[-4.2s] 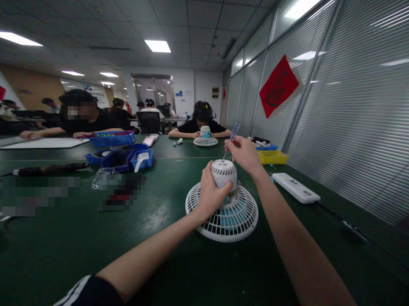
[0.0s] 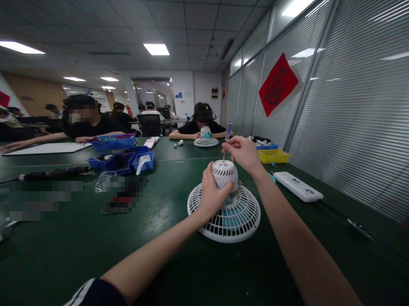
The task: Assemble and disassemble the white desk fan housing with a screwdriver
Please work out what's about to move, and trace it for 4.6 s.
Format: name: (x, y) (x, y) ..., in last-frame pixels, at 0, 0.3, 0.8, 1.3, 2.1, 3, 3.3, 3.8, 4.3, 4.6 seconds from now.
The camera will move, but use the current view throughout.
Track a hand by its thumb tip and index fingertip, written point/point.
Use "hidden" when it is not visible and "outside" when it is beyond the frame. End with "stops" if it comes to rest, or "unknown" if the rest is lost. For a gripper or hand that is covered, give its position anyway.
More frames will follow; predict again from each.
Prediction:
purple-handled screwdriver: (228, 139) (228, 138) (227, 139) (228, 139) (229, 139) (229, 139) (229, 139) (228, 138) (232, 139) (240, 135)
right hand: (222, 145)/(225, 148) (225, 144)/(223, 148) (221, 143)/(225, 147) (225, 143)/(224, 148) (226, 143)/(222, 148) (225, 143)/(224, 148) (226, 142)/(225, 148) (223, 143)/(226, 149) (229, 145)/(225, 150) (236, 143)/(234, 148)

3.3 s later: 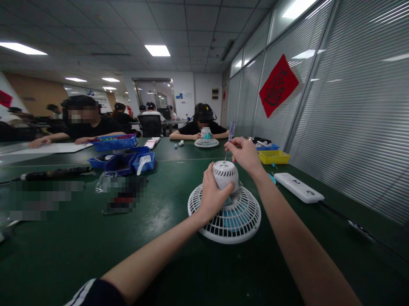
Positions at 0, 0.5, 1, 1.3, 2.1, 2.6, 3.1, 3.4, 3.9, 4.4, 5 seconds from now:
purple-handled screwdriver: (230, 139) (229, 139) (232, 140) (240, 136) (241, 138) (246, 134) (240, 141) (239, 148) (240, 154) (236, 155) (236, 155)
light blue round fan knob: hidden hidden hidden hidden (220, 199) (221, 166) (213, 149) (218, 150) (227, 155) (224, 161) (224, 161)
left hand: (230, 183)/(214, 163) (230, 183)/(215, 163) (230, 184)/(214, 163) (230, 183)/(213, 163) (225, 194)/(218, 195) (216, 162)/(214, 166) (208, 152)/(205, 152) (216, 160)/(212, 158) (210, 162)/(214, 160) stops
right hand: (226, 143)/(225, 149) (223, 144)/(227, 150) (230, 146)/(226, 151) (236, 144)/(235, 149) (239, 145)/(238, 150) (244, 140)/(241, 142) (223, 140)/(225, 153) (217, 149)/(225, 157) (230, 156)/(230, 157) (226, 158)/(228, 160) (224, 160)/(228, 162)

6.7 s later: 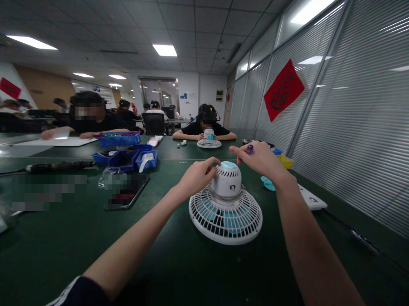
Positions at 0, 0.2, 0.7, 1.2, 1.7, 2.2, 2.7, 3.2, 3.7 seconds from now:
purple-handled screwdriver: (249, 150) (254, 144) (260, 143) (265, 143) (257, 144) stops
right hand: (228, 148)/(240, 166) (232, 133)/(243, 160) (256, 118)/(253, 150) (262, 112)/(259, 145) (251, 118)/(251, 149) (248, 120)/(251, 149) unknown

